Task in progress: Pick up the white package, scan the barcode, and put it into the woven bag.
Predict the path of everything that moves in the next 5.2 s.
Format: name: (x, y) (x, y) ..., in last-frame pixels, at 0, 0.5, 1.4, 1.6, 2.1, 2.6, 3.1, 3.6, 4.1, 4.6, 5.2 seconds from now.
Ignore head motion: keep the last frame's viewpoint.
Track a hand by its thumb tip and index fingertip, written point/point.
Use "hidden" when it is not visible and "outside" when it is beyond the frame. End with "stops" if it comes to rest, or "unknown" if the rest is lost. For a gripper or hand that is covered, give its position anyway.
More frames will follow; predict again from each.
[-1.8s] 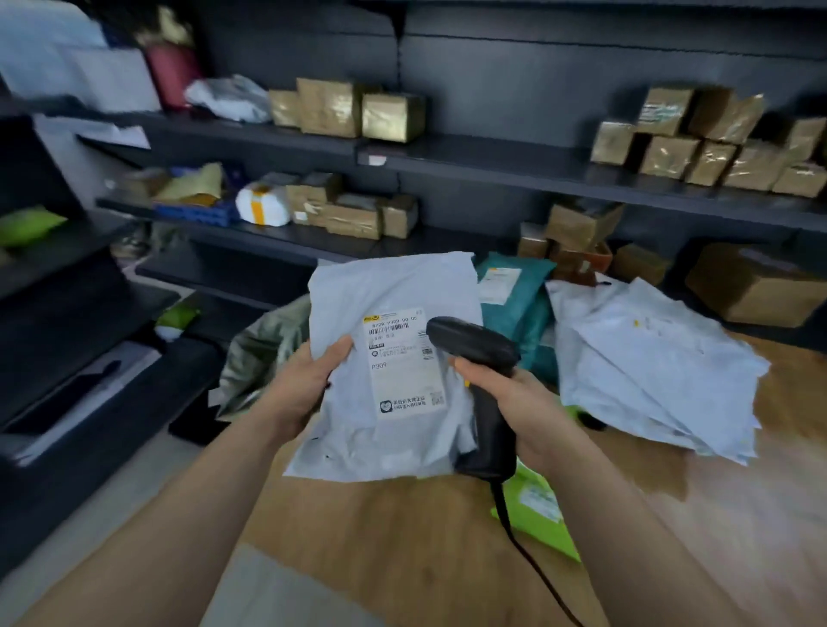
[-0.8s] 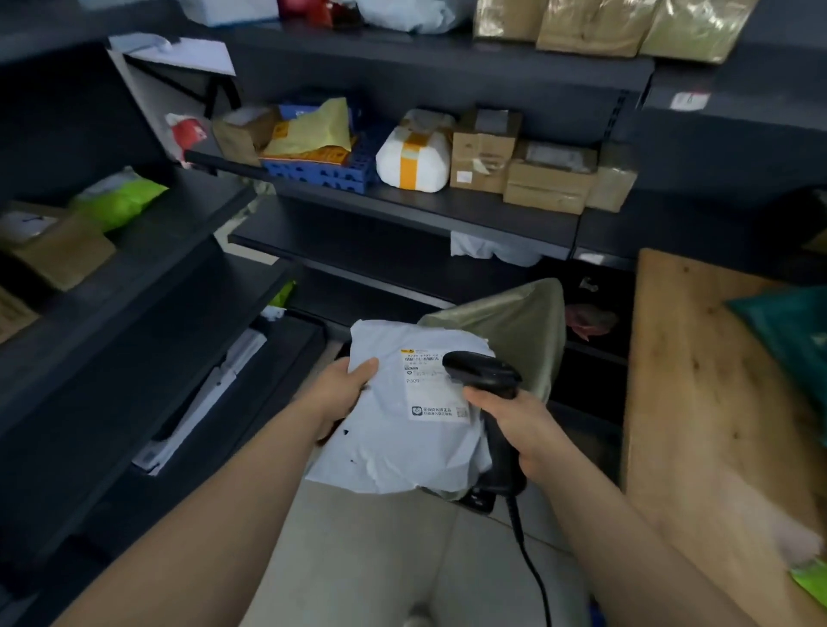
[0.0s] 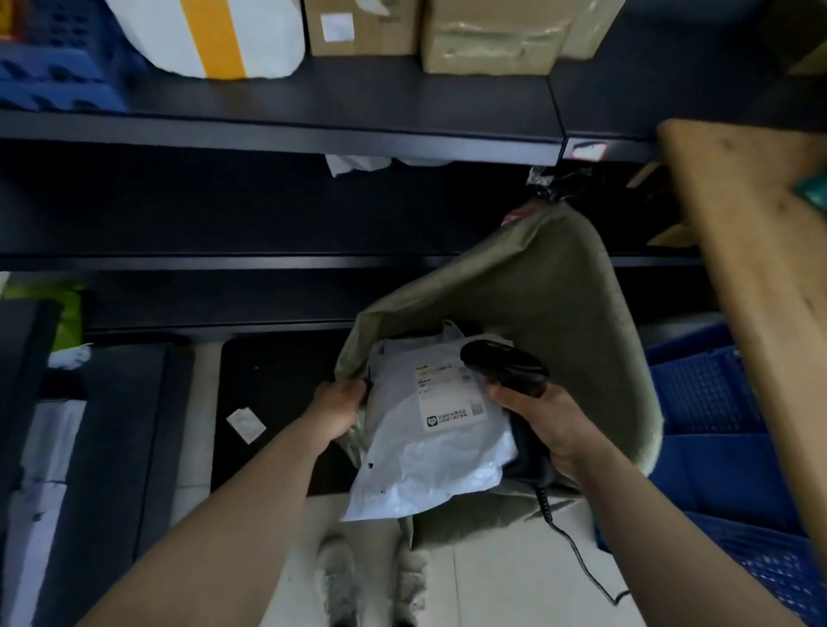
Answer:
black barcode scanner: (514, 394) (464, 385) outside outside hidden hidden outside outside outside outside outside
white mailer package: (430, 427) (421, 399) (472, 416) (472, 416) (472, 416) hidden hidden hidden hidden hidden hidden
green woven bag: (517, 349) (516, 362) (497, 377) stops
left hand: (362, 376)/(364, 383) (348, 394)/(340, 370) (608, 575)/(598, 517) outside outside outside outside outside outside outside outside
right hand: (486, 390)/(485, 387) (443, 390)/(457, 386) outside outside unknown

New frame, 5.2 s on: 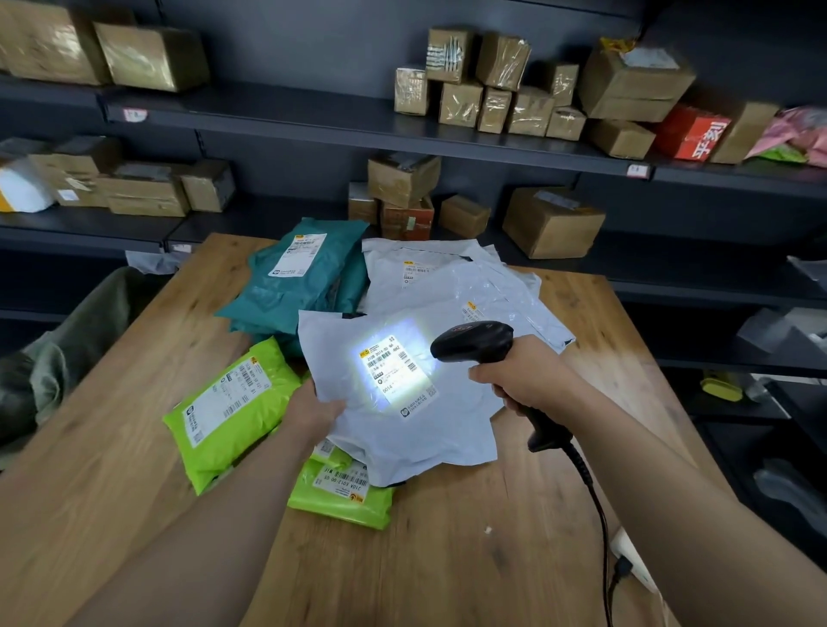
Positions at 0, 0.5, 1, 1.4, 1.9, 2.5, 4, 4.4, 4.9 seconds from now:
black barcode scanner: (491, 357) (492, 354) (299, 412) outside outside outside (58, 376) outside outside
white mailer package: (401, 388) (394, 384) (174, 362) outside outside outside (73, 391) stops
green woven bag: (71, 356) (71, 356) (71, 356) (71, 356) (71, 356) (71, 356) (104, 360) (100, 340) (100, 340)
left hand: (349, 401)/(337, 385) (344, 384)/(338, 364) (99, 334)/(107, 313) outside outside outside outside outside outside
right hand: (476, 374)/(493, 377) (461, 351)/(465, 354) (265, 398)/(267, 416) outside outside outside (36, 378)/(55, 383) outside outside

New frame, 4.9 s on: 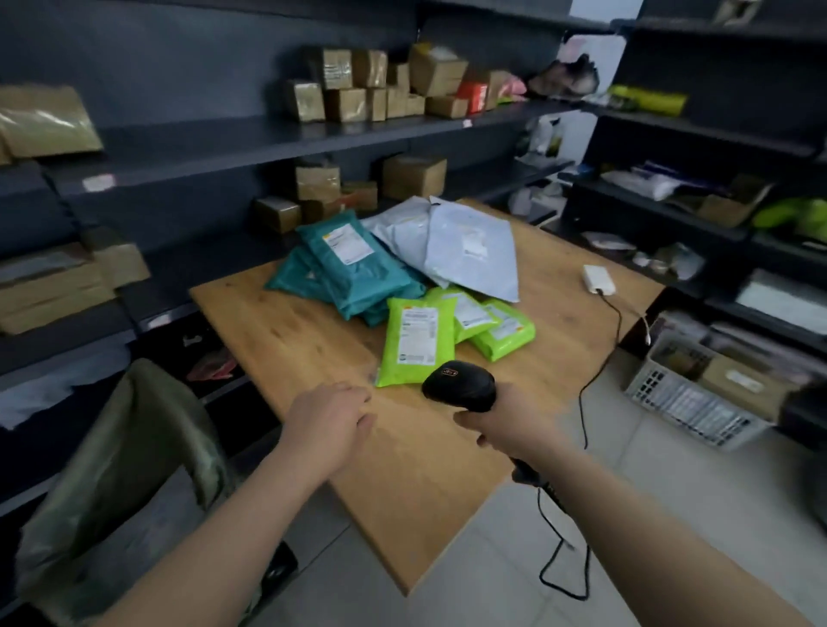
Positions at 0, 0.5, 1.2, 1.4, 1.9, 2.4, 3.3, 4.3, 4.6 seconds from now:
black barcode scanner: (468, 394) (568, 277) (523, 252) (519, 254) (539, 230) (556, 241) (567, 236) (568, 243) (549, 246)
white mailer package: (473, 249) (473, 249) (477, 243) (479, 250) (513, 260) (512, 287) (507, 293) (508, 295) (525, 261)
left hand: (377, 406)/(373, 393) (474, 301)/(463, 292) (450, 248)/(430, 240) (456, 235)/(441, 239) (486, 251)/(476, 262) (480, 296)/(481, 294) (474, 306)/(469, 306) (474, 303)/(465, 306) (489, 259)/(484, 258)
right hand: (460, 418)/(470, 417) (557, 291)/(562, 294) (510, 251)/(510, 252) (510, 252)/(508, 255) (536, 241)/(538, 241) (550, 249)/(554, 251) (561, 247)/(569, 245) (557, 247)/(559, 249) (539, 245)/(534, 252)

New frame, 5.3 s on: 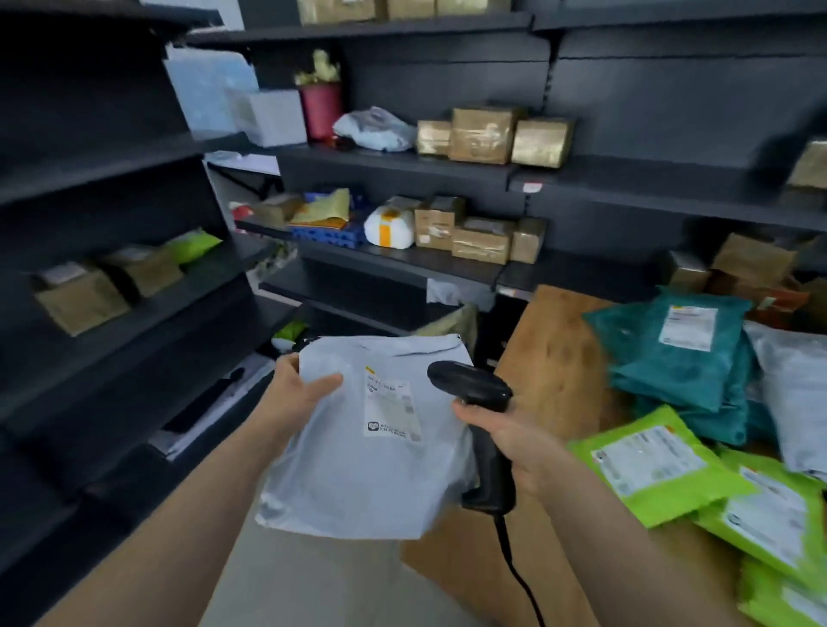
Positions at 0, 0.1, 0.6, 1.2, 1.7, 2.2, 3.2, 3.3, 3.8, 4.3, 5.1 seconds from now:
black barcode scanner: (481, 416) (425, 408) (381, 352) (414, 358) (425, 383) (439, 387) (400, 393) (400, 411) (695, 607) outside outside
white mailer package: (375, 433) (332, 426) (325, 358) (372, 357) (389, 385) (402, 388) (400, 384) (400, 384) (400, 384) hidden hidden
white mailer package: (795, 388) (795, 388) (795, 388) (795, 388) (795, 388) (795, 388) (795, 388) (795, 388) (795, 388) (795, 388) (791, 434)
green woven bag: (452, 326) (452, 326) (452, 326) (452, 326) (455, 381) (447, 367) (418, 365) stops
left hand: (341, 367)/(313, 353) (305, 381)/(284, 353) (309, 342)/(307, 316) (358, 347)/(363, 348) (384, 373)/(387, 375) (365, 364)/(372, 353) (369, 346)/(377, 350) (377, 356)/(382, 360) (570, 461)/(592, 453) (817, 435)/(809, 425) outside/(821, 397)
right hand: (448, 408)/(448, 405) (393, 401)/(398, 400) (360, 342)/(369, 346) (401, 356)/(407, 359) (413, 380)/(418, 384) (427, 382)/(434, 392) (383, 399)/(384, 407) (382, 420)/(381, 427) (648, 607)/outside outside outside

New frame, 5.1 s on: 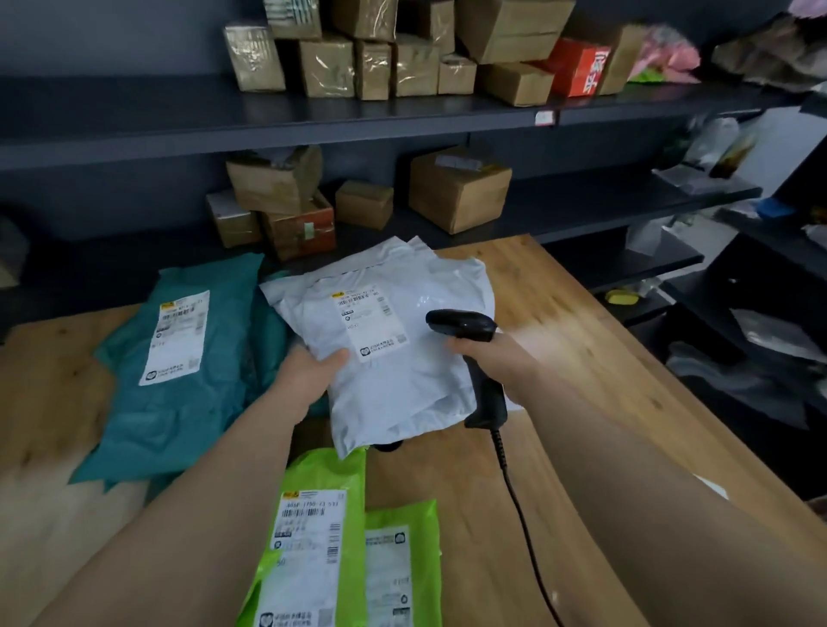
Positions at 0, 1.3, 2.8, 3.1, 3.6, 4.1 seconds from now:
black barcode scanner: (474, 352) (617, 546) (642, 573) (642, 572) (531, 562) outside
white mailer package: (381, 343) (408, 543) (414, 545) (417, 545) outside hidden
left hand: (347, 352)/(338, 347) (354, 575)/(341, 554) (352, 577)/(340, 552) (357, 572)/(338, 554) outside/(216, 596) unknown
right hand: (448, 344)/(454, 343) (592, 578)/(609, 579) (599, 596)/(630, 611) (602, 598)/(629, 607) (476, 560)/(491, 585) unknown

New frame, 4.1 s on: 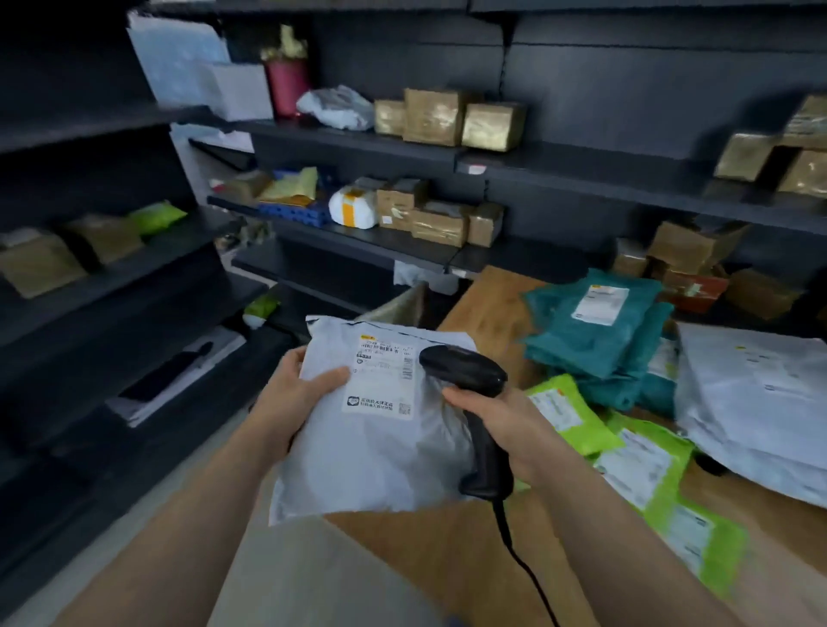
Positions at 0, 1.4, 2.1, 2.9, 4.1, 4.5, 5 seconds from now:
black barcode scanner: (476, 401) (370, 340) (373, 350) (341, 348) outside outside outside
white mailer package: (377, 420) (327, 328) (344, 340) (328, 308) hidden hidden hidden
white mailer package: (762, 394) (762, 394) (762, 394) (762, 394) (762, 394) (762, 394) (788, 411)
green woven bag: (398, 308) (398, 308) (377, 321) (340, 305) hidden hidden hidden
left hand: (348, 366)/(328, 351) (325, 327)/(330, 330) (322, 329)/(324, 322) (332, 321)/(343, 321) (683, 376)/(677, 375) (733, 399)/(718, 386) (726, 415)/(729, 401)
right hand: (440, 391)/(442, 388) (358, 338)/(363, 344) (361, 351)/(378, 356) (328, 348)/(332, 352) outside outside outside

